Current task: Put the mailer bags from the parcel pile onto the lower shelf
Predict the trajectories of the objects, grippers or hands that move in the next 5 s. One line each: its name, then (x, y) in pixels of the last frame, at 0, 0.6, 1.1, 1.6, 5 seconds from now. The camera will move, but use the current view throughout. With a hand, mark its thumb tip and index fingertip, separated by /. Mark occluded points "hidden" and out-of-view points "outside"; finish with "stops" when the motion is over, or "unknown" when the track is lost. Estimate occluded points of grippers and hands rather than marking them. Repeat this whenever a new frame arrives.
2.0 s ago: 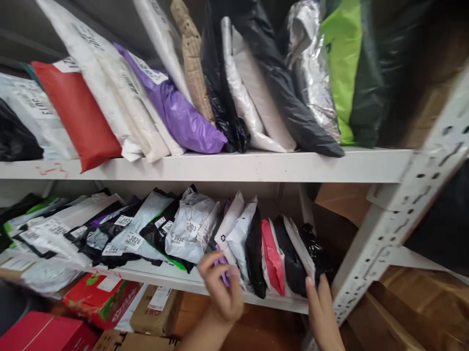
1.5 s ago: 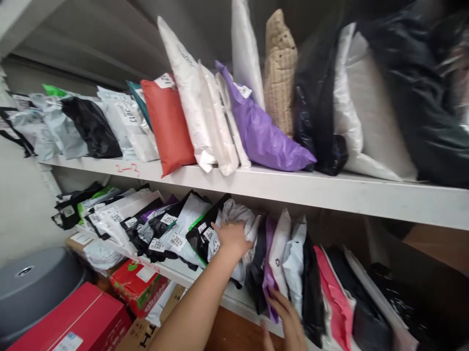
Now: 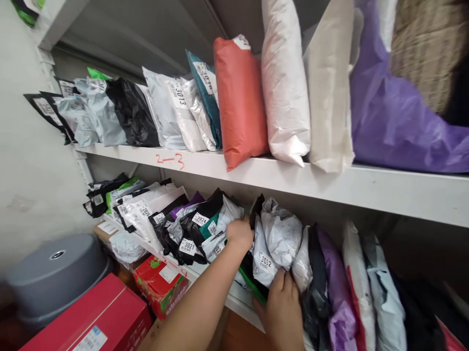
pale grey numbered mailer bags: (276, 242) (257, 236) (265, 248) (263, 268) (237, 233)
black mailer bag with green trim: (251, 249) (232, 241) (237, 229) (237, 229) hidden
left hand: (251, 229)/(245, 219) (231, 222)/(232, 221) (280, 238)/(264, 215) (261, 256)/(269, 233) outside
right hand: (262, 289)/(278, 268) (240, 278)/(249, 246) (267, 286)/(272, 267) (263, 300)/(290, 268) outside

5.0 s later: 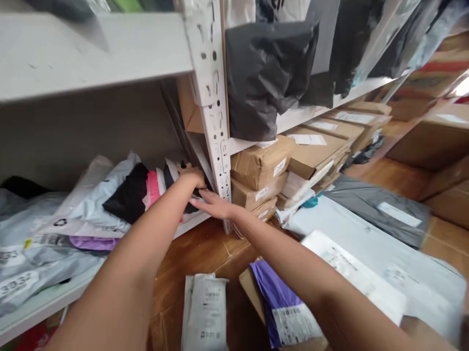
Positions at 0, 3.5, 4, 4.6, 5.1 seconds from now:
pair of white mailer bags: (204, 314) (193, 194) (195, 188) (196, 188) (191, 180)
left hand: (205, 186)/(205, 177) (180, 177)/(181, 173) unknown
right hand: (192, 202)/(197, 189) (200, 179)/(198, 179) (188, 163)/(186, 157) (180, 187)/(183, 169) (180, 196)/(180, 176)

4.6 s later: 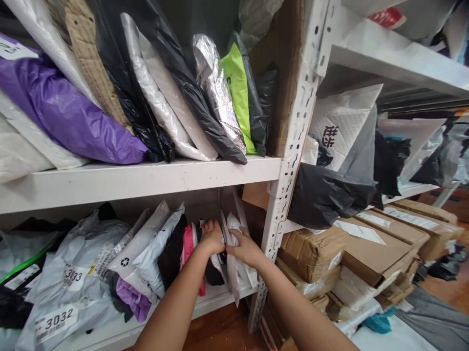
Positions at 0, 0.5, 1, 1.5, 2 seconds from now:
pair of white mailer bags: (236, 255) (236, 246) (242, 248) stops
left hand: (222, 245)/(213, 219) (217, 239)/(215, 233) (222, 239)/(219, 241) (221, 251)/(219, 255) (245, 279)/(254, 245)
right hand: (226, 251)/(228, 230) (230, 264)/(230, 240) outside outside outside

